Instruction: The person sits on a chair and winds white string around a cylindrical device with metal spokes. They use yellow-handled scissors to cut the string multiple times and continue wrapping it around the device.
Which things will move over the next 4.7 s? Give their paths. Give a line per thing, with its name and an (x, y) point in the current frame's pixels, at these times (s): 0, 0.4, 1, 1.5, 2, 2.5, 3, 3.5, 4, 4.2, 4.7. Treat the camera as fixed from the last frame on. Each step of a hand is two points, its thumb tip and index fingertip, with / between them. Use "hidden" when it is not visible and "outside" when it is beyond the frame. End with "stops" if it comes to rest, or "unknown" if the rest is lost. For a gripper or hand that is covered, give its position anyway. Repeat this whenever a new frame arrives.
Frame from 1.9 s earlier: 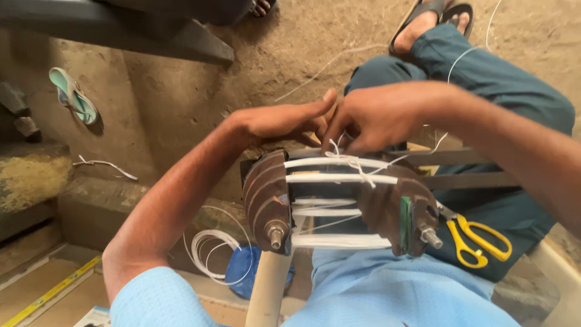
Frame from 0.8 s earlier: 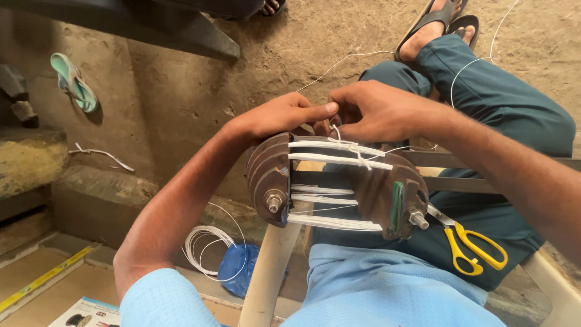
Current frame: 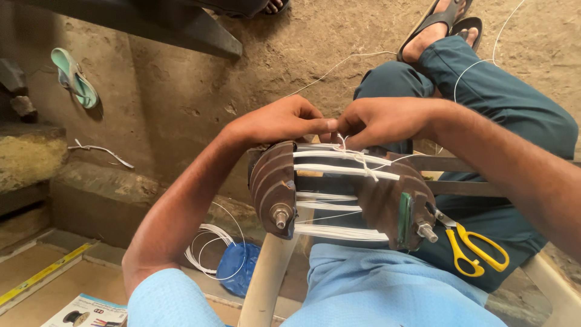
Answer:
white tying string: (338, 133) (336, 141) (342, 139) (342, 141) (342, 136) (337, 128) (339, 110) (332, 102) (336, 107) (339, 120) (341, 111)
left hand: (332, 125)/(323, 139) (326, 151)/(325, 139) (337, 150)/(340, 135) (333, 137)/(347, 128) (339, 116)/(339, 101) (328, 100)/(321, 92) (337, 89)/(327, 86) (333, 129)/(330, 115) (330, 125)/(329, 113) (334, 124)/(333, 115) (345, 113)/(335, 104)
right hand: (340, 153)/(337, 156) (346, 161)/(340, 162) (341, 133)/(343, 150) (346, 152)/(337, 154) (361, 126)/(370, 137) (355, 134)/(364, 143) (338, 123)/(337, 129) (344, 112)/(341, 120) (347, 119)/(350, 111) (349, 124)/(347, 120) (343, 113)/(343, 118)

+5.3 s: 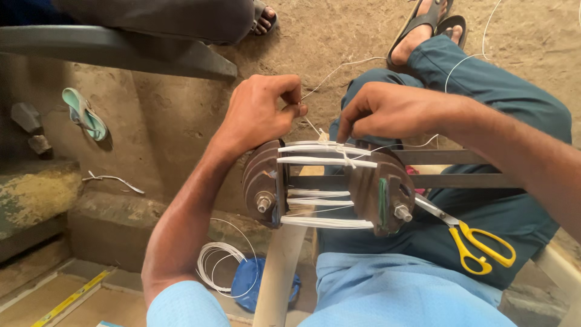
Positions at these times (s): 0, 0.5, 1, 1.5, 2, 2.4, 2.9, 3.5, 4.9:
white tying string: (310, 124) (309, 125) (308, 119) (319, 114) (322, 100) (321, 100) (320, 106) hidden hidden
left hand: (305, 110)/(292, 104) (300, 109)/(289, 103) (307, 105)/(293, 97) (321, 105)/(308, 92) (313, 127)/(309, 118) (313, 135)/(314, 128) (317, 136)/(318, 128) (313, 131)/(309, 113) (299, 129)/(297, 112)
right hand: (357, 136)/(342, 143) (354, 134)/(335, 138) (337, 135)/(336, 143) (328, 122)/(326, 125) (331, 117)/(330, 121) (330, 119)/(334, 124) (327, 127)/(333, 118) (342, 117)/(337, 112) (349, 113)/(340, 106)

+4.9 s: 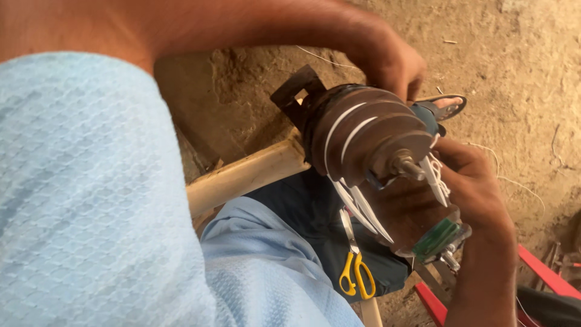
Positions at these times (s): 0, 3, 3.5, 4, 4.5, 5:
yellow-handled scissors: (355, 260) (405, 303) (435, 225) (428, 231) (445, 176) (448, 235)
white tying string: hidden hidden hidden (429, 150) (448, 136) (444, 142)
right hand: (423, 159)/(414, 146) outside/(407, 300) (442, 262)/(436, 218) (428, 262)/(420, 220) (432, 212)/(434, 161) (435, 279)/(449, 228)

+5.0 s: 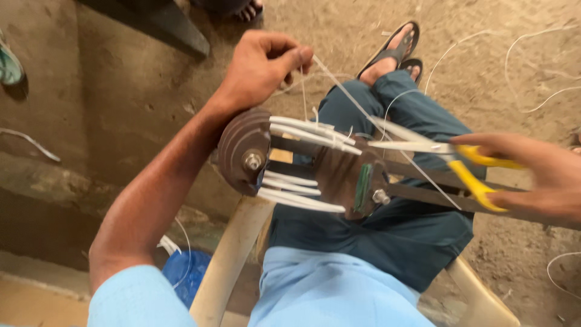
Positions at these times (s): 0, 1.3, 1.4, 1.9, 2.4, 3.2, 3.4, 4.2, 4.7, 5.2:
yellow-handled scissors: (454, 155) (361, 132) (363, 129) (455, 148) (430, 248) (389, 228) (399, 234) stops
white tying string: (354, 102) (337, 94) (339, 94) (367, 122) (374, 126) (386, 132) (376, 122) (312, 78) (302, 87) (304, 86)
left hand: (308, 52)/(308, 64) (304, 50)/(302, 67) (305, 49)/(302, 66) (292, 44)/(295, 56) unknown
right hand: (486, 199)/(460, 141) (390, 158)/(357, 121) (392, 155)/(361, 119) (485, 183)/(458, 142) (449, 278)/(433, 246) (395, 248)/(394, 231) (434, 173)/(423, 159) (323, 84)/(318, 80) (305, 96)/(292, 75) (305, 90)/(305, 87)

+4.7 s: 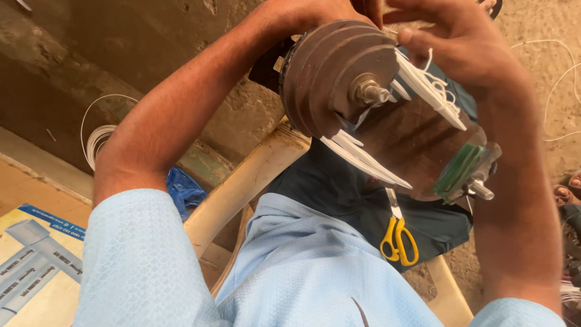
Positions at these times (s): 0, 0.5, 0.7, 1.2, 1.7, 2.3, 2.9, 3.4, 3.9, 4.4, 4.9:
white tying string: (390, 31) (391, 31) (386, 25) hidden hidden hidden (376, 76) (372, 72) (368, 69) (365, 65) (363, 78)
left hand: (380, 37)/(373, 32) (376, 44)/(371, 36) (373, 44)/(368, 37) (324, 12)/(323, 12) (307, 111)/(298, 111) (352, 163)/(366, 108) (366, 140)/(378, 82) (357, 125)/(376, 64) (358, 125)/(377, 69) (354, 126)/(356, 85) (357, 128)/(363, 85)
right hand: (396, 40)/(386, 10) (394, 36)/(390, 32) (393, 44)/(389, 42) (386, 82)/(375, 83) (396, 77)/(379, 79) (394, 66)/(379, 63) (394, 62)/(379, 59) (381, 72)/(368, 52) (396, 69)/(361, 55) (371, 68)/(359, 49) (388, 62)/(377, 56)

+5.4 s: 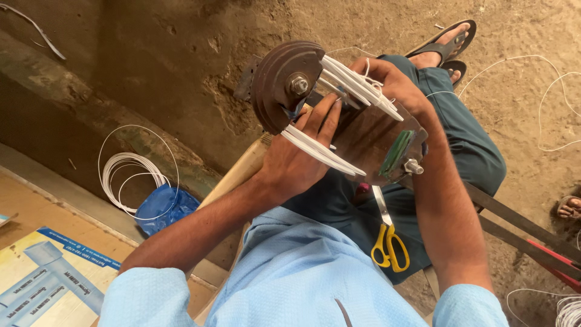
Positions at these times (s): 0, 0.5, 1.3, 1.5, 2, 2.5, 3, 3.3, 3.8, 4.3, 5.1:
white tying string: (343, 93) (340, 91) (342, 98) (351, 80) (368, 61) (372, 61) (382, 105) (372, 91) (360, 70) (367, 71) (374, 72)
left hand: (330, 145)/(335, 102) (328, 149)/(337, 96) (326, 151)/(336, 116) (330, 158)/(338, 124) (332, 112)/(328, 114) (361, 80)/(361, 74) (368, 81)/(361, 83) (368, 77)/(361, 78) (362, 72)/(358, 74) (367, 71)/(363, 71) (356, 87)/(348, 85)
right hand: (359, 98)/(349, 84) (355, 99)/(341, 88) (357, 96)/(347, 88) (352, 92)/(346, 86) (366, 76)/(366, 76) (375, 72)/(374, 71) (390, 107)/(388, 95) (380, 100)/(379, 98) (348, 87)/(347, 84) (370, 84)/(362, 88) (369, 81)/(368, 85)

